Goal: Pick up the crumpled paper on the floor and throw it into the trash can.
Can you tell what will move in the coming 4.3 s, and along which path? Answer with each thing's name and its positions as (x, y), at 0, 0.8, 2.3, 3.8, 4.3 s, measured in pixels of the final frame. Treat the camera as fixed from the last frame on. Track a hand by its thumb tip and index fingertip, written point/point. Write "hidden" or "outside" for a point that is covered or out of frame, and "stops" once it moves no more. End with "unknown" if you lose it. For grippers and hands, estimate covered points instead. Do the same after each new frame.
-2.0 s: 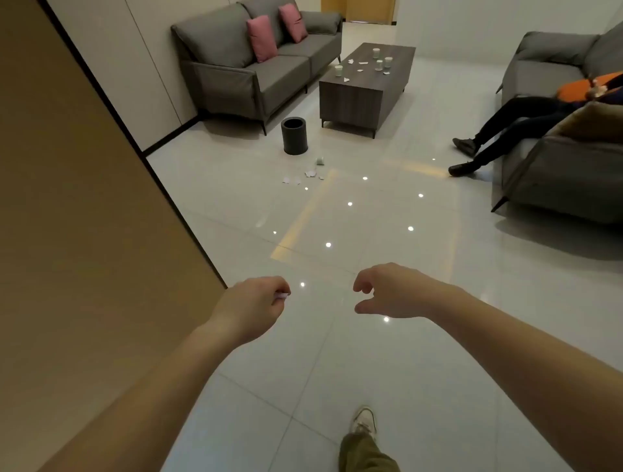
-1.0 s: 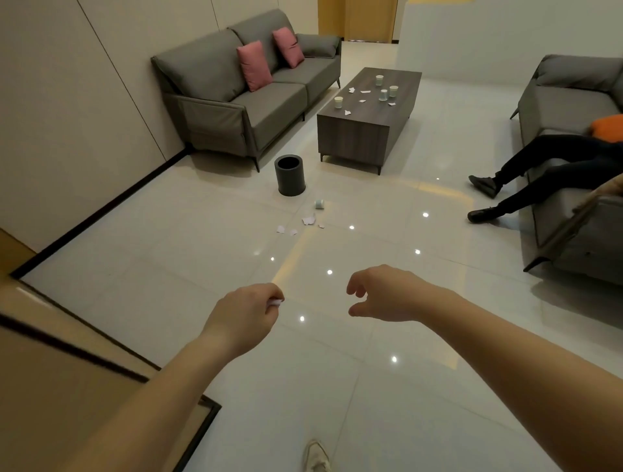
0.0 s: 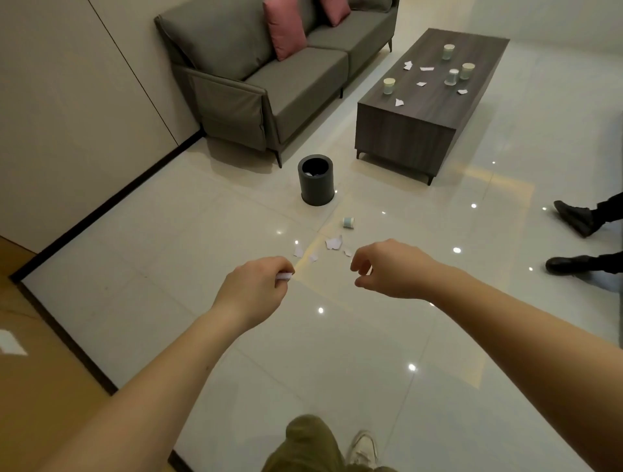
folded white paper scrap: (284, 276) (298, 134) (315, 165) hidden hidden
crumpled white paper scrap: (298, 251) (298, 251) hidden (301, 255) (308, 228)
left hand: (280, 274)/(288, 276) (294, 132)/(301, 135) (311, 164)/(315, 165) (301, 253)/(302, 248) (301, 257)/(303, 255)
right hand: (356, 279)/(352, 267) (332, 138)/(331, 136) (326, 173)/(324, 172) (314, 214)/(313, 212) (313, 219)/(312, 217)

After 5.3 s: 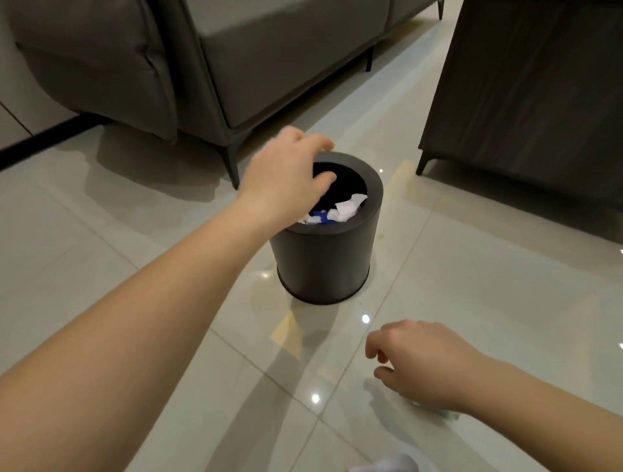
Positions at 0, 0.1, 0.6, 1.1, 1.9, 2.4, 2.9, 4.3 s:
small square paper scrap: outside outside outside outside (311, 349) (307, 196) (290, 204) hidden
large crumpled white paper: (389, 465) (389, 465) (389, 465) outside outside (343, 220) (325, 207) hidden
blue and white paper cup: (436, 395) (436, 395) (436, 395) (436, 395) (436, 395) hidden hidden (420, 403)
left hand: (332, 171)/(332, 144) (330, 197)/(325, 168) (308, 441)/(310, 401) outside outside (290, 197)/(307, 194) (286, 183)/(279, 150) outside
right hand: (370, 359)/(360, 344) (372, 369)/(362, 348) (352, 432)/(340, 396) outside/(337, 460) outside/(381, 467) (345, 208)/(333, 211) (320, 194)/(317, 165) (433, 420)/(404, 393)

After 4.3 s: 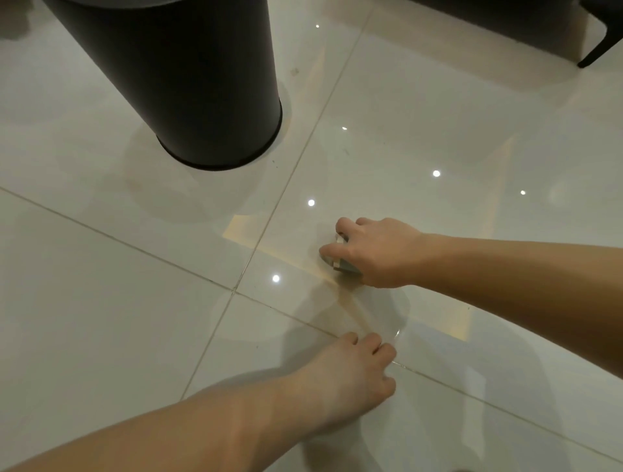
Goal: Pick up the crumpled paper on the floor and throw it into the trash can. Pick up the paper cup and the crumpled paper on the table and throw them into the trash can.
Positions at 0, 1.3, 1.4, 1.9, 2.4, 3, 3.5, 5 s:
blue and white paper cup: (343, 257) hidden hidden outside hidden hidden hidden hidden

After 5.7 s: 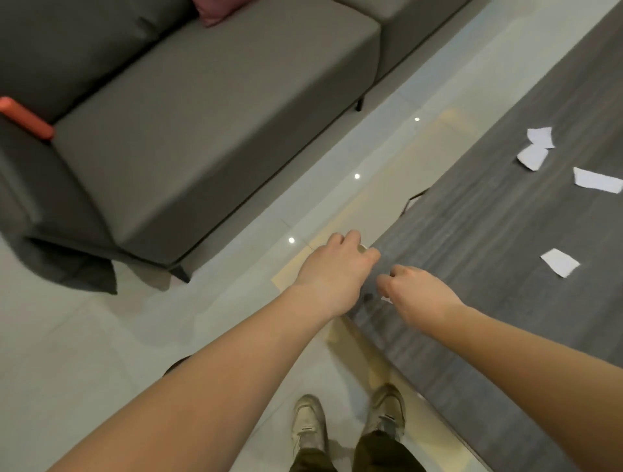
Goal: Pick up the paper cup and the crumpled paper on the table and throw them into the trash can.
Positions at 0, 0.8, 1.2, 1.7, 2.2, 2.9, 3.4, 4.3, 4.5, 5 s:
paper cup: (362, 250) (182, 409) (170, 409) hidden hidden hidden hidden hidden hidden hidden
white paper scrap: (386, 300) (160, 401) hidden hidden hidden hidden hidden hidden hidden hidden
white paper scrap: (560, 262) (560, 262) (560, 262) (560, 262) (560, 262) (560, 262) (567, 266) (581, 273) (580, 273) hidden
left hand: (349, 273)/(370, 252) (160, 437)/(149, 393) (132, 438)/(124, 403) (157, 370)/(155, 337) (288, 274)/(292, 249) (571, 266)/(582, 227) outside (589, 275)/(580, 262) (586, 271)/(579, 264) (604, 284)/(600, 285)
right hand: (395, 292)/(383, 286) (169, 393)/(165, 387) (178, 406)/(178, 397) (196, 357)/(193, 348) (325, 268)/(325, 252) (619, 292)/(616, 272) outside outside outside outside

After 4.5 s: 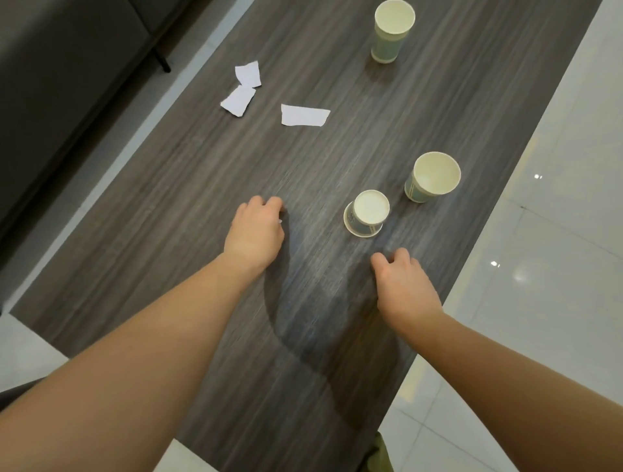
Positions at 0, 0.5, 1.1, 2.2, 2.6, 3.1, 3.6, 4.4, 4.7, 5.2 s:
left hand: (274, 220)/(275, 212) (272, 232)/(277, 233) (188, 291)/(205, 285) outside outside outside outside outside outside outside
right hand: (388, 287)/(378, 265) (382, 277)/(374, 279) (304, 286)/(291, 286) outside outside outside outside outside outside outside

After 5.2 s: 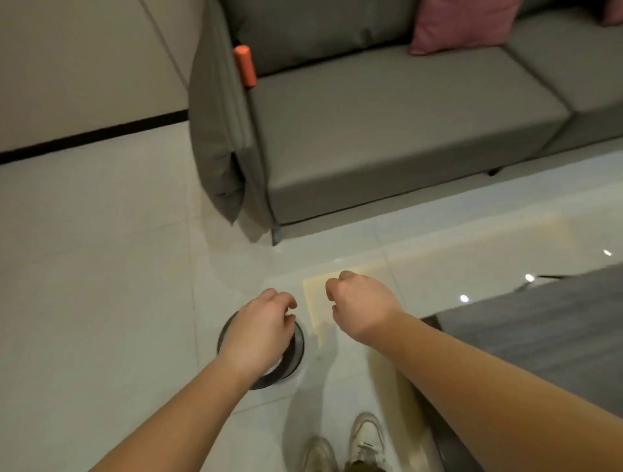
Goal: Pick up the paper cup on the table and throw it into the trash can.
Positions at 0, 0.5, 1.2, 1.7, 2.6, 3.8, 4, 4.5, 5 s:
left hand: (290, 308)/(295, 301) (425, 362)/(430, 348) outside outside outside outside outside outside outside
right hand: (340, 298)/(332, 293) (482, 377)/(473, 368) outside outside outside outside outside outside outside

